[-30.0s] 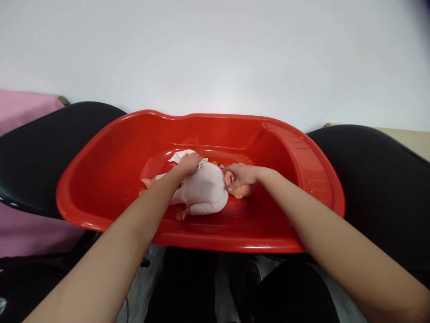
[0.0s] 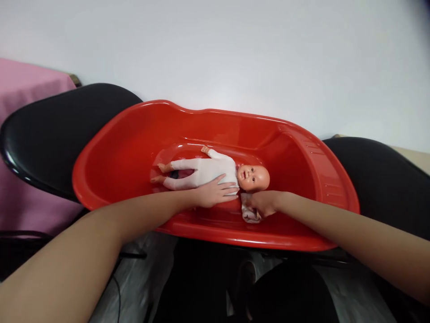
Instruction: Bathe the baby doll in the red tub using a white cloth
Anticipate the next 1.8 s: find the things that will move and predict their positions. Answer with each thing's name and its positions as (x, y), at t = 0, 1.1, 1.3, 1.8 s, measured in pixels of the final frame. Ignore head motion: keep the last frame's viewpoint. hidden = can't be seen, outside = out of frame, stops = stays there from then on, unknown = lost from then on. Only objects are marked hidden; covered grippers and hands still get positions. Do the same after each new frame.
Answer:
white cloth: (250, 209) (228, 172) (225, 167) (209, 171)

